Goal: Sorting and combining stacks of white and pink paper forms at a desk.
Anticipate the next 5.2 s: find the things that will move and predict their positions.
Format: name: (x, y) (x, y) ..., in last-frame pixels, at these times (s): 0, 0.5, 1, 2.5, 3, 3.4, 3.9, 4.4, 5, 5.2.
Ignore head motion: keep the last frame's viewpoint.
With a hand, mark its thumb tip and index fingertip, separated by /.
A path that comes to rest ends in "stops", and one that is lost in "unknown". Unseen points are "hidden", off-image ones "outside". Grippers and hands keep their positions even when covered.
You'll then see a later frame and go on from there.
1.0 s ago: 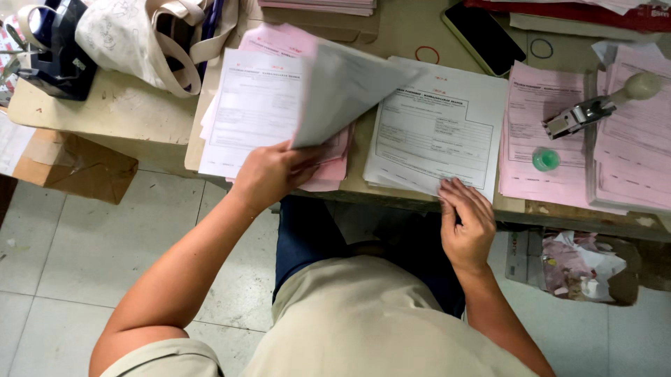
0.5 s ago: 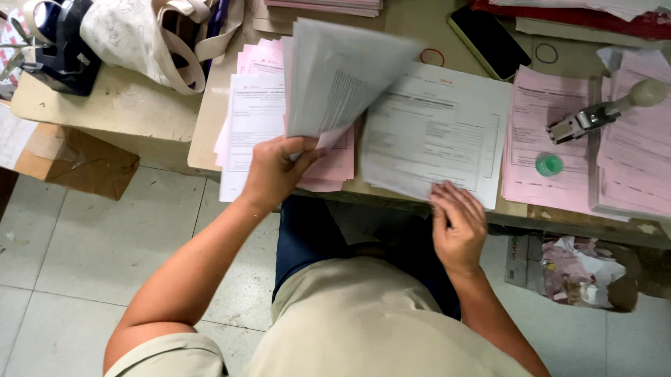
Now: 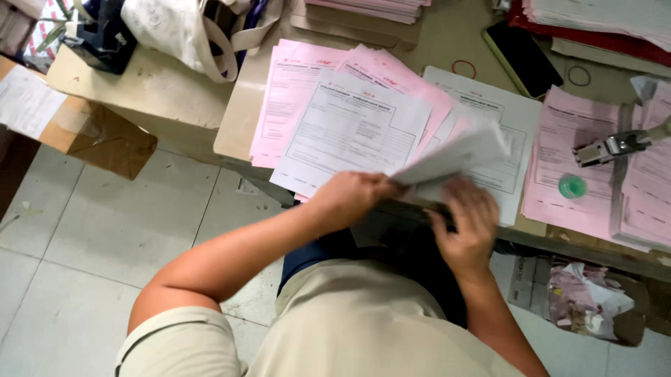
fanned bundle of white and pink forms: (393, 141) (358, 115) (364, 117) (401, 129) (414, 105) (355, 121) (362, 115) (372, 98) (408, 144) (422, 120)
left hand: (383, 193)/(389, 192) (355, 177)/(353, 171) (346, 181)/(345, 175) (379, 182)/(394, 174) (373, 158)/(408, 138) (348, 182)/(346, 176) (346, 183)/(350, 171) (363, 175)/(360, 165) (399, 214)/(412, 200) (383, 164)/(419, 150)
right hand: (429, 208)/(440, 194) (463, 213)/(464, 202) (473, 210)/(468, 202) (445, 206)/(476, 184) (451, 202)/(491, 180) (465, 213)/(466, 198) (473, 211)/(469, 199) (472, 210)/(465, 198) (434, 213)/(440, 202) (459, 210)/(481, 188)

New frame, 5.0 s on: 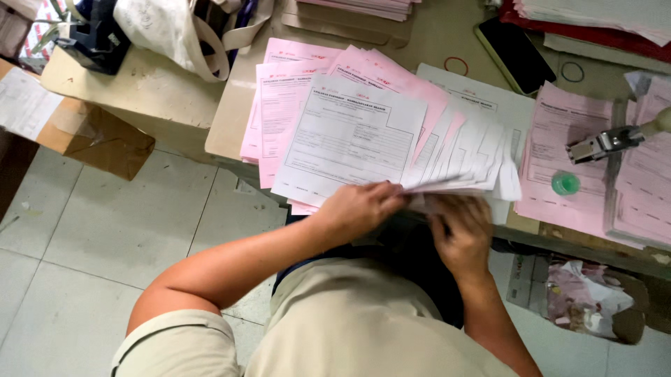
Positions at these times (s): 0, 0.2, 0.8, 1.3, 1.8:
fanned bundle of white and pink forms: (398, 141) (409, 118) (351, 117) (353, 116) (350, 90)
left hand: (390, 212)/(402, 198) (372, 162)/(406, 148) (339, 178)/(340, 170) (334, 177)/(337, 171) (344, 159)/(346, 149)
right hand: (425, 211)/(430, 200) (450, 207)/(471, 186) (458, 207)/(458, 205) (461, 206)/(460, 205) (442, 206)/(436, 200)

